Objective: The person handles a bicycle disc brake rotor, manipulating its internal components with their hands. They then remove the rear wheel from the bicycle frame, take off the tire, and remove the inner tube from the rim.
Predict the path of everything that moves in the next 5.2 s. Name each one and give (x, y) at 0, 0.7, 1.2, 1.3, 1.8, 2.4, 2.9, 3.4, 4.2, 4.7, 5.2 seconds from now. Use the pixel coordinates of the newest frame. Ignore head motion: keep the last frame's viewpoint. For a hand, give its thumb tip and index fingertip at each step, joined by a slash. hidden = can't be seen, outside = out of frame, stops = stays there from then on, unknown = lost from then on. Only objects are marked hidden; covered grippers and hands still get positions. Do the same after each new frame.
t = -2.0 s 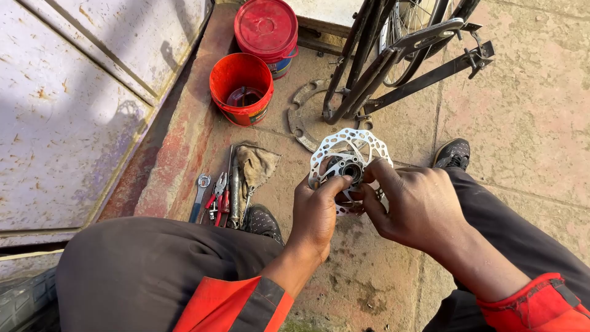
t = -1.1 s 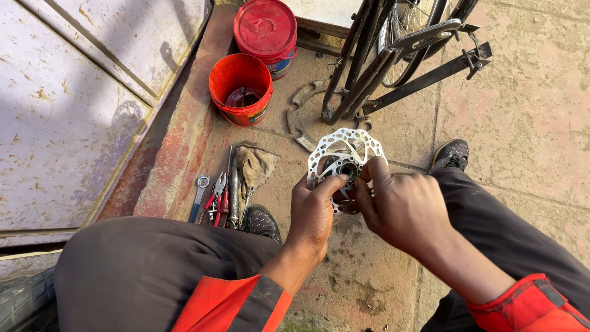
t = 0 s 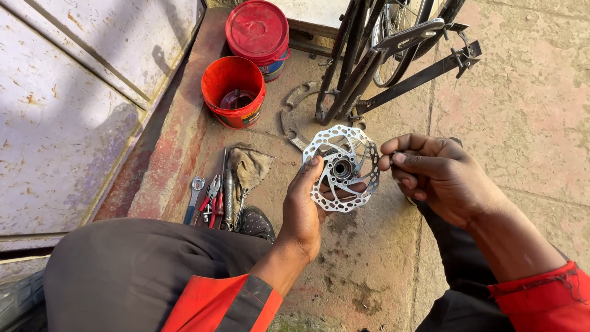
silver disc brake rotor with hub: (341, 169) (344, 172) (345, 173) (346, 174) (345, 176) (345, 175) (352, 174) (353, 176) (351, 173) (349, 172) (345, 165)
left hand: (320, 160)/(342, 155) (328, 162)/(348, 158) (330, 166)/(347, 161) (331, 164)/(348, 159) (331, 165)/(347, 162) (326, 162)/(348, 157) (326, 164)/(351, 162) (335, 171)/(348, 160) (351, 213)/(347, 160) (347, 214)/(343, 163) (347, 216)/(338, 160)
right hand: (396, 160)/(385, 153) (385, 154)/(367, 164) (380, 164)/(369, 165) (379, 170)/(367, 166) (376, 170)/(378, 158) (362, 178)/(362, 168) (356, 176)/(356, 172) (342, 180)/(341, 179) (353, 175)/(349, 172) (347, 180)/(348, 174) (346, 174)/(349, 172)

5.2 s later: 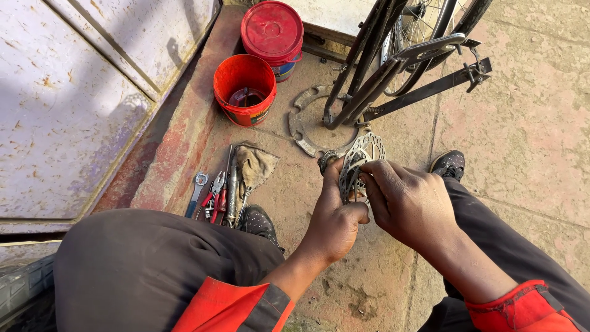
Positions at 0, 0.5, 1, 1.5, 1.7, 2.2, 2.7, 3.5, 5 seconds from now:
left hand: (361, 219)/(353, 163) (364, 214)/(355, 156) (361, 218)/(350, 160) (365, 216)/(358, 161) (364, 215)/(358, 160) (363, 212)/(351, 162) (361, 209)/(355, 162) (363, 207)/(365, 159) (353, 205)/(354, 157)

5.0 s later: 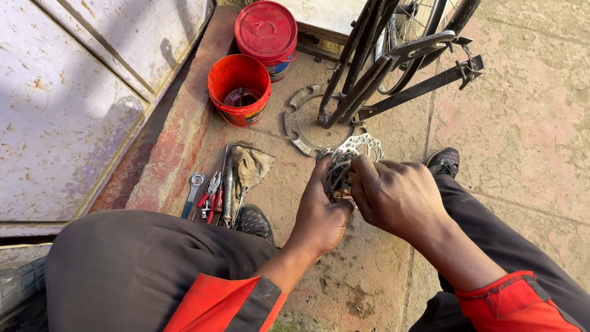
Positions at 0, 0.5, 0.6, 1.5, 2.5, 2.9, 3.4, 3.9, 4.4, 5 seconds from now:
left hand: (347, 203)/(347, 155) (340, 206)/(341, 156) (342, 206)/(346, 154) (344, 202)/(350, 150) (342, 201)/(350, 147) (342, 197)/(355, 144) (351, 197)/(351, 153) (359, 183)/(342, 154) (353, 190)/(344, 152) (354, 194)/(345, 152)
right hand: (356, 177)/(367, 178) (352, 175)/(357, 183) (357, 172)/(349, 186) (358, 171)/(355, 193) (359, 176)/(371, 188) (357, 170)/(352, 192) (366, 162)/(357, 176) (383, 162)/(369, 164) (378, 169)/(366, 165) (366, 173)/(364, 177)

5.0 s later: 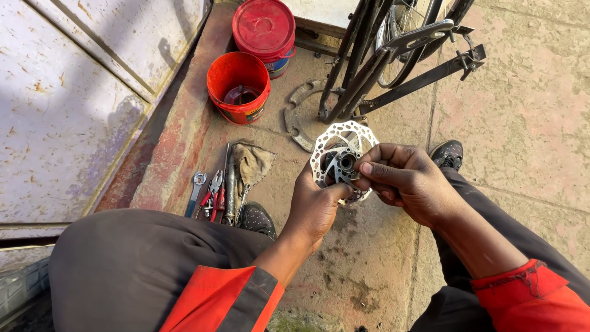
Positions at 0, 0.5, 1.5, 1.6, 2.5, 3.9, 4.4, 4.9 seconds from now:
left hand: (350, 188)/(341, 146) (354, 190)/(351, 153) (352, 197)/(348, 152) (354, 196)/(349, 153) (355, 197)/(352, 157) (348, 197)/(344, 154) (347, 197)/(344, 150) (345, 197)/(340, 150)
right hand: (361, 167)/(360, 171) (360, 173)/(352, 166) (350, 174)/(346, 174) (352, 174)/(344, 175) (361, 161)/(347, 168) (343, 176)/(351, 173) (344, 174)/(355, 171) (346, 176)/(350, 175)

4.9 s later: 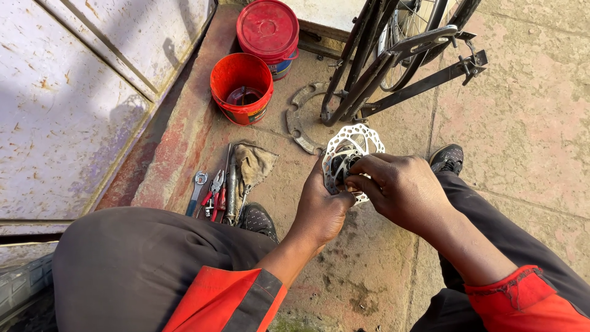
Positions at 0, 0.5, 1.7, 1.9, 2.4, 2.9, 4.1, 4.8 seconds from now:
right hand: (351, 177)/(354, 176) (350, 178)/(350, 175) (347, 179)/(359, 178) (345, 177)/(360, 176) (350, 175)/(363, 180) stops

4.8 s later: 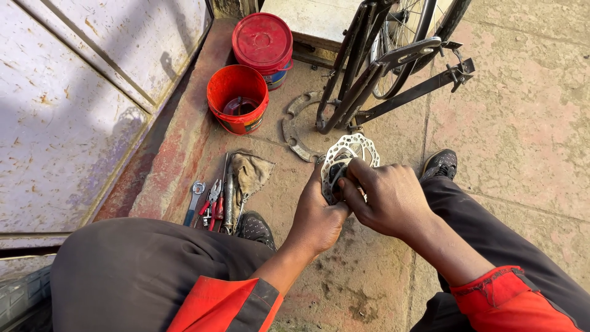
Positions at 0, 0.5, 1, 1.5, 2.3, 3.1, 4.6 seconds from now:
silver disc brake rotor with hub: (350, 171) (349, 169) (348, 168) (350, 165) (337, 160) (353, 178) (344, 167)
left hand: (346, 200)/(347, 158) (348, 197)/(338, 145) (346, 196)/(338, 149) (341, 204)/(335, 153) (329, 192)/(312, 163) (334, 168)/(337, 167) (342, 183)/(338, 166)
right hand: (343, 180)/(357, 185) (344, 177)/(353, 188) (346, 177)/(351, 190) (351, 174)/(351, 194) (364, 159)/(364, 174) (392, 144)/(388, 140) (372, 167)/(356, 166)

